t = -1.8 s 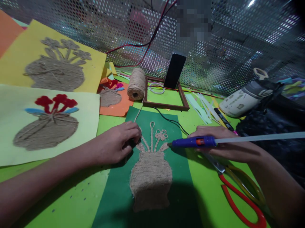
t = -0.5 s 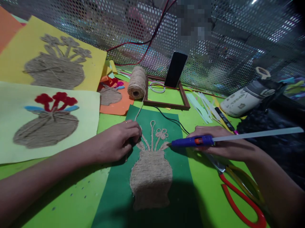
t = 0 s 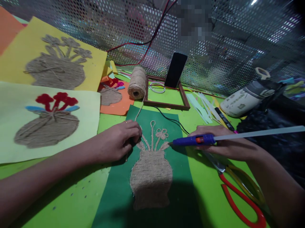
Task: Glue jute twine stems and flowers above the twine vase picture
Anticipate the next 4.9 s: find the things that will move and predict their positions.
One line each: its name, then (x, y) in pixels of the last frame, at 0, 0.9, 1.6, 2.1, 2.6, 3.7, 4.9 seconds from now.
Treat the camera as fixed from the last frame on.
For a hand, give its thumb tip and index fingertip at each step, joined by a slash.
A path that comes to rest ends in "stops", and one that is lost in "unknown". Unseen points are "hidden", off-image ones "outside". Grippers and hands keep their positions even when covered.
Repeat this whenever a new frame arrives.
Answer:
blue hot glue gun: (198, 140) (197, 135) (197, 136) (195, 139) (205, 130) (196, 124) (192, 124)
left hand: (129, 143)/(136, 146) (130, 142)/(134, 146) (130, 142)/(133, 146) (130, 141)/(133, 146) (131, 140)/(133, 146) (126, 140)/(131, 143) (132, 138)/(127, 146)
right hand: (198, 147)/(192, 143) (197, 144)/(192, 138) (196, 145)/(190, 139) (195, 148)/(192, 144) (201, 138)/(196, 132) (196, 134)/(192, 138) (192, 132)/(189, 132)

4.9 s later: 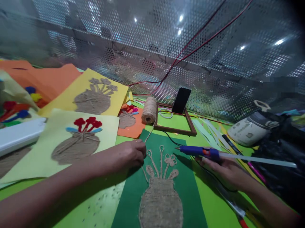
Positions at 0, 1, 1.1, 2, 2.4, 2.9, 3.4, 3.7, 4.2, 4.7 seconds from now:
blue hot glue gun: (202, 152) (195, 133) (193, 135) (193, 138) stops
jute twine strand: (146, 141) (148, 138) (148, 140) (159, 134) (164, 154) (163, 155) (178, 151) (179, 156) stops
left hand: (145, 162)/(140, 170) (148, 147)/(148, 149) (148, 149)/(148, 151) (165, 152)/(165, 154) (174, 148)/(173, 151) (175, 151)/(174, 152) (178, 152)/(176, 153) (180, 156)/(178, 159) (185, 162)/(180, 161) (185, 161)/(179, 160)
right hand: (203, 160)/(199, 160) (192, 137)/(193, 130) (192, 138)/(193, 131) (192, 148)/(192, 149) (186, 155)/(181, 156) (187, 157)/(181, 157) (185, 163)/(179, 164) (183, 159)/(181, 163) stops

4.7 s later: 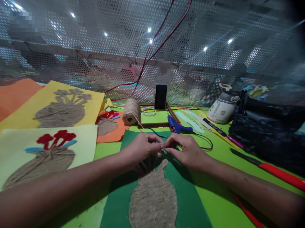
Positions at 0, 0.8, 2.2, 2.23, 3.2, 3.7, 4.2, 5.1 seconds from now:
blue hot glue gun: (175, 126) (175, 126) (175, 126) (175, 126) (175, 125) (189, 113) (191, 141) (182, 144)
jute twine strand: (164, 147) (164, 145) (161, 148) (161, 148) (154, 137) stops
left hand: (169, 148)/(164, 149) (167, 147)/(164, 149) (159, 146)/(159, 148) (159, 146)/(159, 148) (155, 141)/(151, 141) (155, 140)/(152, 141) (154, 135)/(150, 137) (154, 134)/(150, 137)
right hand: (167, 149)/(167, 149) (167, 148)/(164, 147) (165, 152)/(166, 154) (166, 152)/(167, 152) (181, 131)/(176, 125) (187, 121)/(188, 125) (194, 150)/(195, 155) (183, 150)/(194, 157)

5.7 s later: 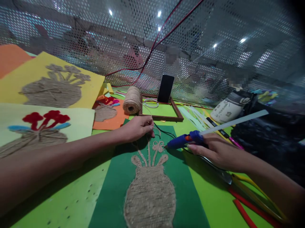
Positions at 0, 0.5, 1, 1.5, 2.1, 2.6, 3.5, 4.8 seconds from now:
blue hot glue gun: (187, 139) (185, 140) (187, 141) (186, 140) (187, 140) (187, 141) (187, 140) (198, 119)
right hand: (189, 146)/(194, 154) (186, 148)/(194, 155) (189, 150)/(194, 156) (187, 148)/(194, 154) (187, 149)/(192, 154) (188, 150)/(194, 156) (188, 148)/(194, 154) (199, 128)/(200, 107)

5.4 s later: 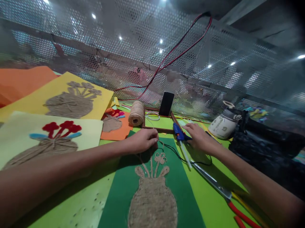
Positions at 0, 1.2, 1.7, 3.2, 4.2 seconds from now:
jute twine strand: (160, 141) (165, 149) (165, 153) (165, 153) (166, 157)
left hand: (158, 140)/(156, 143) (165, 149)/(164, 151) (164, 152)/(163, 154) (164, 151)/(163, 152) (161, 161)/(163, 167)
right hand: (188, 138)/(179, 130) (170, 154)/(168, 158) (168, 157)/(167, 160) (169, 158)/(168, 163) (169, 156)/(172, 162)

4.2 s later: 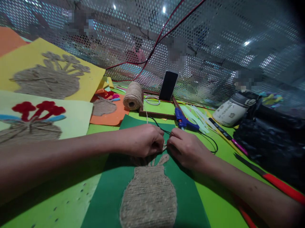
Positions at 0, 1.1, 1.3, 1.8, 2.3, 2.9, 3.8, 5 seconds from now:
left hand: (159, 149)/(161, 155) (154, 145)/(159, 150) (154, 143)/(157, 147) (155, 144)/(160, 150) (155, 142)/(159, 147) (159, 141)/(157, 146) (160, 140)/(156, 144) (164, 138)/(163, 142)
right hand: (169, 144)/(171, 150) (169, 147)/(167, 150) (169, 147)/(168, 151) (172, 146)/(169, 150) (169, 147)/(167, 151) (172, 147)/(167, 150) (170, 151)/(171, 155) (171, 147)/(167, 149)

